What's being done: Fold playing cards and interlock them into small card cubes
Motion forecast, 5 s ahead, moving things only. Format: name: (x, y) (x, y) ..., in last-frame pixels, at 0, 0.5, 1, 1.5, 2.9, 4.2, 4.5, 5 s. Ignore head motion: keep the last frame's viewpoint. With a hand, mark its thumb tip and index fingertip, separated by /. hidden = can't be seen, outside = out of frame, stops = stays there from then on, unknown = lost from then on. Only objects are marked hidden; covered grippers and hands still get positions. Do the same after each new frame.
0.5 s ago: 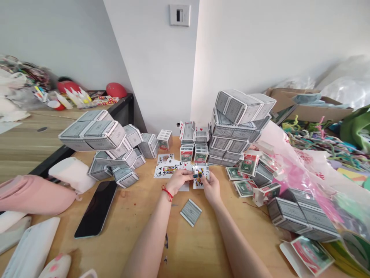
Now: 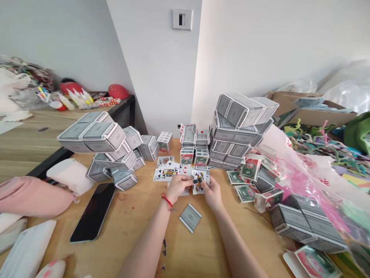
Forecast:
left hand: (197, 182)/(195, 184) (195, 180)/(194, 183) (193, 178)/(190, 184) (190, 175)/(188, 186) (191, 176)/(191, 179) (190, 176)/(192, 177) (189, 177)/(191, 178) (198, 182)/(199, 185)
right hand: (201, 180)/(200, 176) (200, 180)/(200, 180) (199, 181)/(199, 181) (197, 182)/(197, 186) (200, 179)/(197, 181) (199, 182)/(198, 177) (199, 181)/(196, 177) (205, 179)/(202, 179)

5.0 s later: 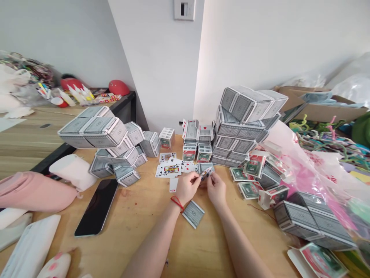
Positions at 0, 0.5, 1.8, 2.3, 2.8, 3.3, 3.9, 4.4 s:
left hand: (201, 178)/(202, 182) (201, 178)/(202, 180) (197, 178)/(200, 181) (196, 176)/(197, 179) (194, 173)/(195, 174) (199, 177)/(200, 179) (199, 176)/(199, 178) (199, 176)/(200, 173)

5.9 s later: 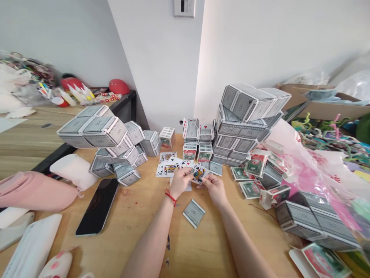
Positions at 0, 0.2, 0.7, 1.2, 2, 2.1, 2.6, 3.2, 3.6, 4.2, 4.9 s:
left hand: (197, 174)/(195, 179) (200, 177)/(200, 180) (204, 179)/(202, 176) (202, 173)/(199, 176) (194, 172)/(195, 160) stops
right hand: (201, 179)/(203, 182) (200, 179)/(201, 182) (198, 182)/(197, 183) (195, 180)/(197, 184) (203, 177)/(207, 165) stops

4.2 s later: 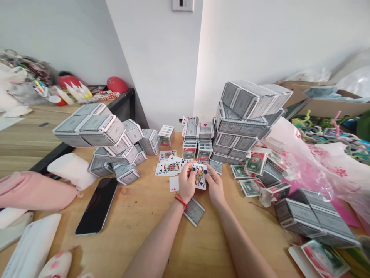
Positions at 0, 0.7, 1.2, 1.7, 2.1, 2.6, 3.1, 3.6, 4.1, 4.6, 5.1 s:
left hand: (195, 170)/(196, 163) (193, 172)/(195, 161) (195, 171)/(194, 162) (197, 170)/(198, 171) (198, 172)/(200, 172) (197, 172)/(200, 171) (197, 173)/(200, 172) (198, 175)/(201, 175) (198, 172)/(200, 169) (200, 171)/(199, 172) (198, 171)/(198, 175)
right hand: (205, 174)/(205, 164) (204, 175)/(205, 163) (206, 175)/(205, 166) (206, 175)/(205, 167) (207, 174)/(206, 169) (207, 174)/(205, 170) (207, 175)/(206, 174) (205, 172)/(205, 175) (203, 173)/(204, 177) (202, 173)/(203, 178) (201, 175)/(201, 177)

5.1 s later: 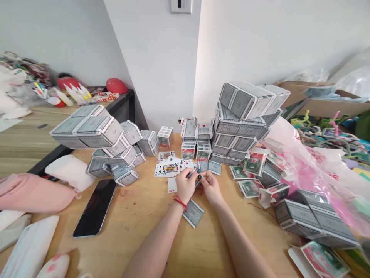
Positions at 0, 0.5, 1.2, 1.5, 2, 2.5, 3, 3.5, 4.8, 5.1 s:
face-up club court playing cards: (198, 181) (196, 183) (199, 180) (200, 179) (201, 173) (200, 173) (202, 173) (201, 174) (198, 182) (197, 180)
left hand: (197, 172)/(196, 176) (196, 171)/(197, 178) (199, 173)/(199, 179) (200, 171)/(199, 173) (199, 172)/(195, 171) (197, 174)/(196, 172) (198, 173)/(196, 175) (197, 174)/(194, 179) (196, 171)/(200, 169) (194, 170)/(197, 165)
right hand: (200, 176)/(200, 178) (199, 177)/(200, 180) (200, 178)/(202, 183) (202, 176)/(202, 179) (208, 172)/(208, 174) (208, 172)/(206, 169) (209, 171)/(209, 173) (207, 171)/(208, 171) (200, 175)/(199, 178) (198, 175)/(198, 177)

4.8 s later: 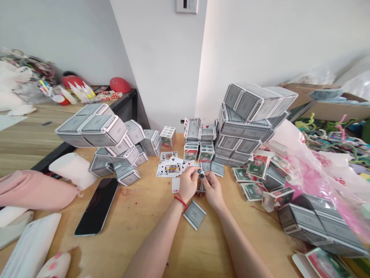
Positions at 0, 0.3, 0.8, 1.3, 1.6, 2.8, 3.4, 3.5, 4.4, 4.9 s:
right hand: (202, 176)/(202, 179) (201, 176)/(201, 179) (208, 174)/(210, 177) (208, 175)/(210, 177) (210, 176)/(210, 174) (206, 179)/(206, 178) (208, 178)/(206, 176) (207, 177)/(205, 175) (206, 174)/(205, 176) (205, 176)/(205, 178)

